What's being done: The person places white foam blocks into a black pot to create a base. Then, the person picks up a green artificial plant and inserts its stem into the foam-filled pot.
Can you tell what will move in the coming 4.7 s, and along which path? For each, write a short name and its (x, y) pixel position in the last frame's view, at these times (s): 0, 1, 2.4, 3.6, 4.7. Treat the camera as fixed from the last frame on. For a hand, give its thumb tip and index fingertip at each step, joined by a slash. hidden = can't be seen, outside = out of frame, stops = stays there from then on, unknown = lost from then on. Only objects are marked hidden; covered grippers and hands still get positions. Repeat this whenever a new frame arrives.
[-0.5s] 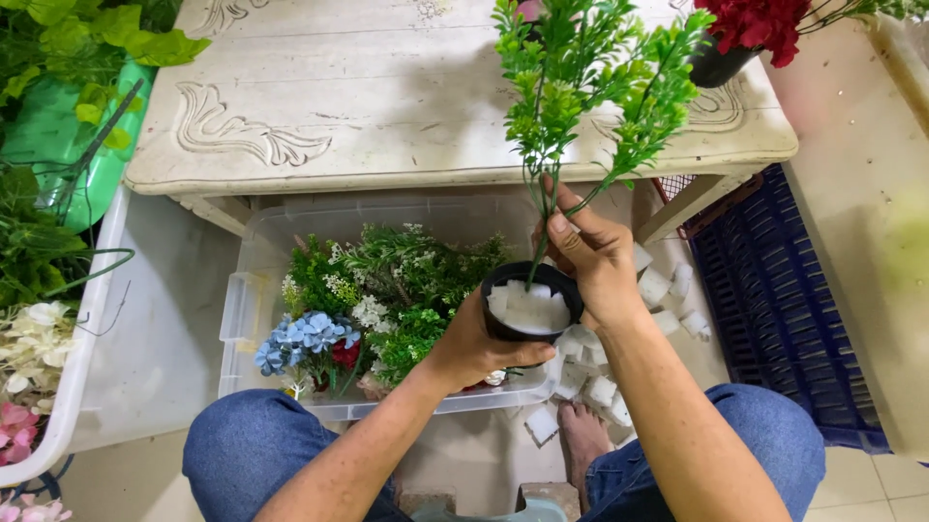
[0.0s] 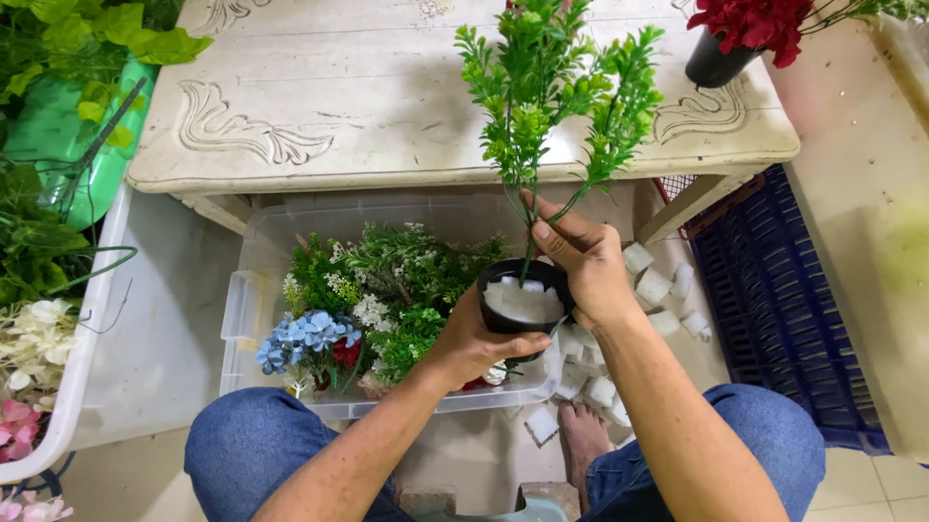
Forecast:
black pot filled with white foam: (524, 300) (516, 293) (445, 242) (390, 224) (388, 231)
green artificial plant sprig: (549, 101) (539, 111) (422, 70) (349, 57) (344, 76)
left hand: (556, 349)/(534, 286) (541, 334)/(521, 271) (480, 293)/(461, 228) (420, 271)/(394, 199) (426, 275)/(394, 207)
right hand: (532, 220)/(529, 191) (517, 240)/(512, 231) (486, 269)/(473, 262) (448, 277)/(444, 259) (464, 330)/(477, 299)

